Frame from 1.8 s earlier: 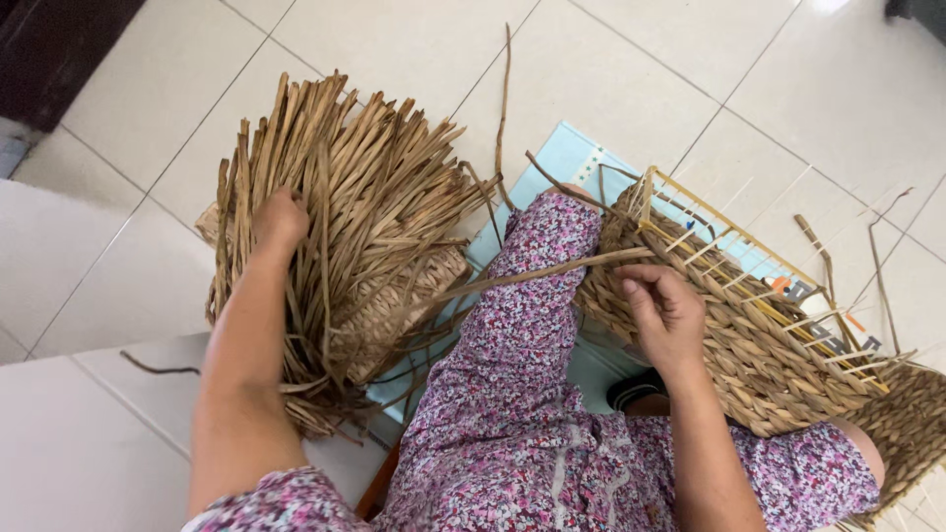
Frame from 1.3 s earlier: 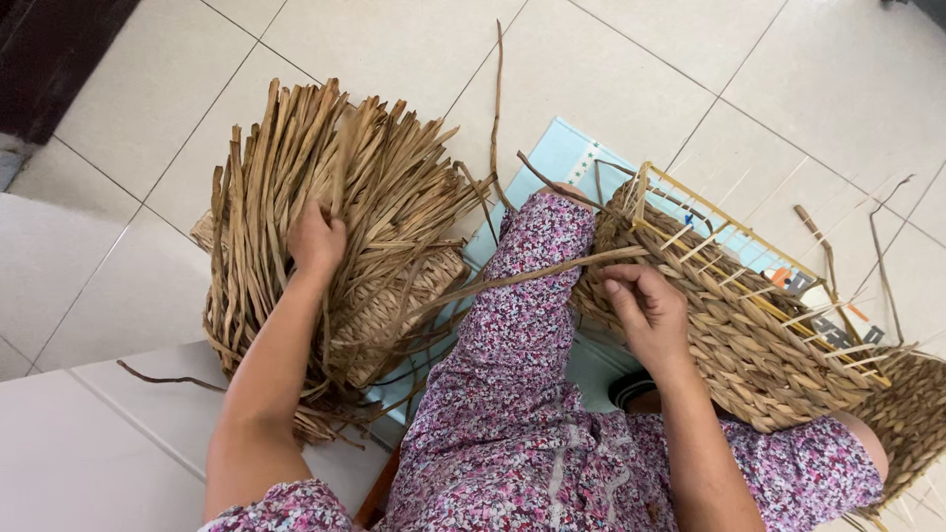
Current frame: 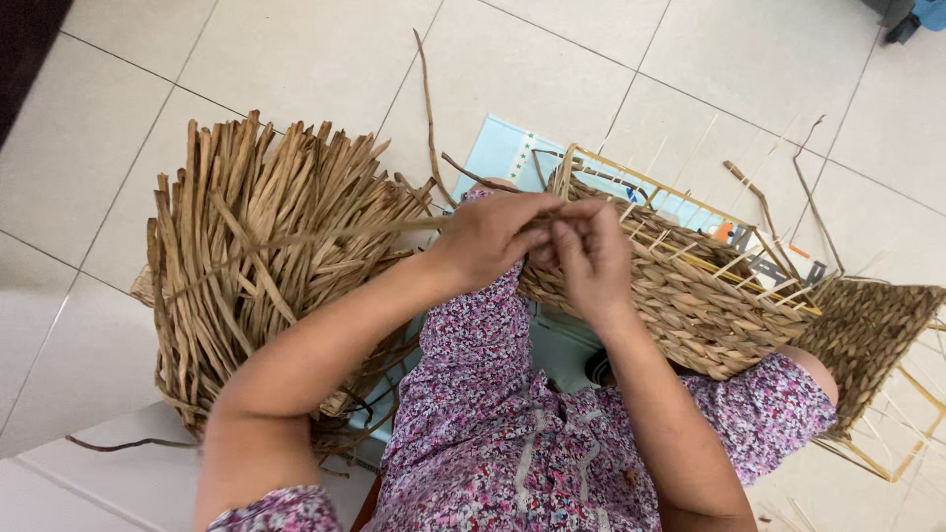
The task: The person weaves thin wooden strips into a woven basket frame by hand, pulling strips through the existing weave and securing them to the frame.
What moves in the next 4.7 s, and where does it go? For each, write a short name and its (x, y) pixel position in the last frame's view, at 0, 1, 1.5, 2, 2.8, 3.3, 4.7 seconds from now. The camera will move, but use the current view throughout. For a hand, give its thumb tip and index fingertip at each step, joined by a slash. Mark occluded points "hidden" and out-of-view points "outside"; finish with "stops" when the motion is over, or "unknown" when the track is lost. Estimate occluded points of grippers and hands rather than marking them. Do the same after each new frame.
woven basket with yellow wire frame: (673, 278) (673, 276) (673, 272) (670, 275) (663, 262) (659, 260) (596, 252)
thick dried water hyacinth strand: (362, 229) (319, 314) (369, 228) (353, 213) (371, 233) (351, 223) (400, 161)
thin dried water hyacinth strand: hidden (485, 265) (488, 262) (479, 270) (477, 269) hidden (543, 440)
left hand: (550, 235)/(562, 200) (549, 210)/(554, 202) (546, 208)/(550, 201) (535, 191)/(551, 188) (522, 216)/(535, 199) (524, 204)/(522, 194) (552, 140)/(553, 143)
right hand: (562, 223)/(565, 216) (558, 233)/(566, 226) (564, 226)/(572, 213) (558, 222)/(568, 224) (564, 219)/(552, 207) (556, 207)/(557, 191) (704, 312)/(721, 309)

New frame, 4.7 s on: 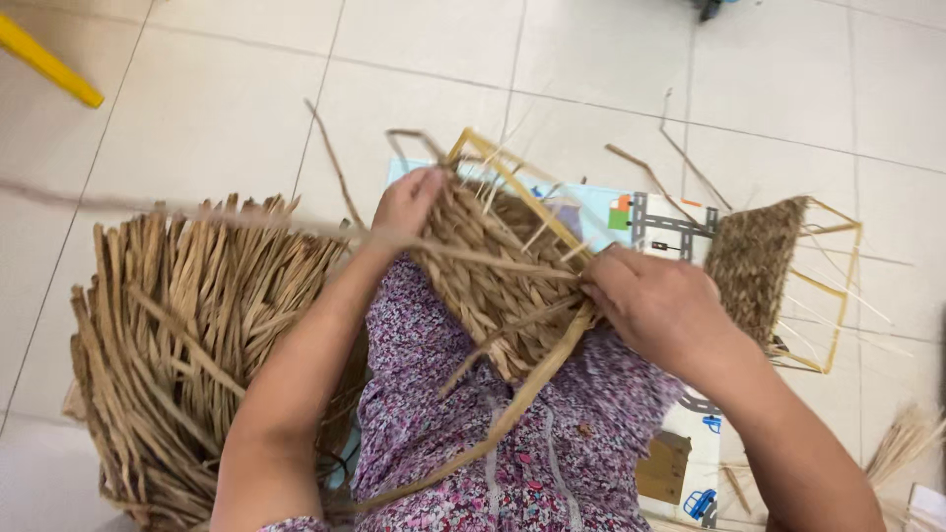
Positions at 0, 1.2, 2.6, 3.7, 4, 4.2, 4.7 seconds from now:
woven basket with yellow wire frame: (500, 259) (526, 260) stops
thick dried water hyacinth strand: (281, 222) (406, 369) (429, 328) (375, 307) (363, 324) (363, 318) (365, 282)
thin dried water hyacinth strand: (480, 443) (530, 447) hidden hidden hidden hidden hidden
left hand: (440, 171)/(446, 173) (618, 281)/(609, 280) (570, 281)/(575, 278) (532, 286)/(539, 275) (513, 289)/(517, 281) (543, 311)/(555, 298) (550, 274)/(555, 258)
right hand: (588, 286)/(600, 280) (630, 298)/(632, 287) (599, 289)/(611, 272) (595, 286)/(593, 275) (597, 264)/(594, 256) stops

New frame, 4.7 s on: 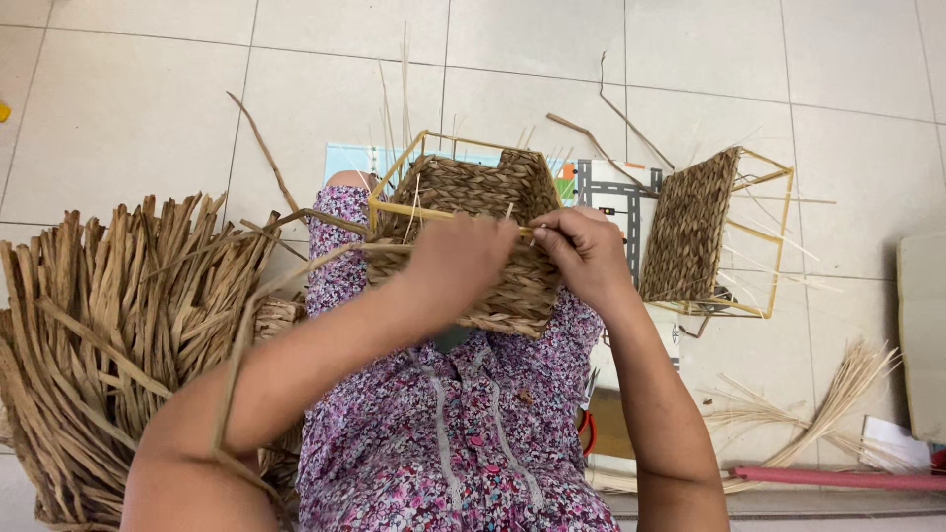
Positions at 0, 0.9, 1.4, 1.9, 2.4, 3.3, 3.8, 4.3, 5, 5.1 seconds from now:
woven basket with yellow wire frame: (467, 233) (471, 232) (474, 239) (469, 230) (478, 234) (481, 237) (475, 260) (481, 263) (482, 254) (482, 253)
thick dried water hyacinth strand: (296, 272) (268, 273) (319, 214) (504, 283) (397, 387) (407, 375) (397, 338) (397, 335) (391, 331) (391, 331)
thin dried water hyacinth strand: hidden (330, 246) (358, 119) (341, 119) (412, 379) (527, 402) (472, 391) (494, 379) (524, 361) (543, 369)
left hand: (492, 246)/(496, 229) (455, 290)/(459, 266) (196, 98)/(165, 55) (477, 302)/(509, 265) (519, 268)/(525, 250) (538, 249)/(536, 250) (522, 257)/(531, 265) (516, 269)/(519, 274) (506, 235)/(495, 230) (503, 216)/(507, 221)
right hand: (538, 232)/(537, 223) (514, 245)/(523, 237) (520, 237)/(534, 235) (525, 237)/(531, 226) (532, 264)/(525, 248) (536, 282)/(543, 264) (532, 283)/(537, 274) (524, 298)/(529, 285) (533, 303)/(538, 289) (532, 303)/(537, 290)

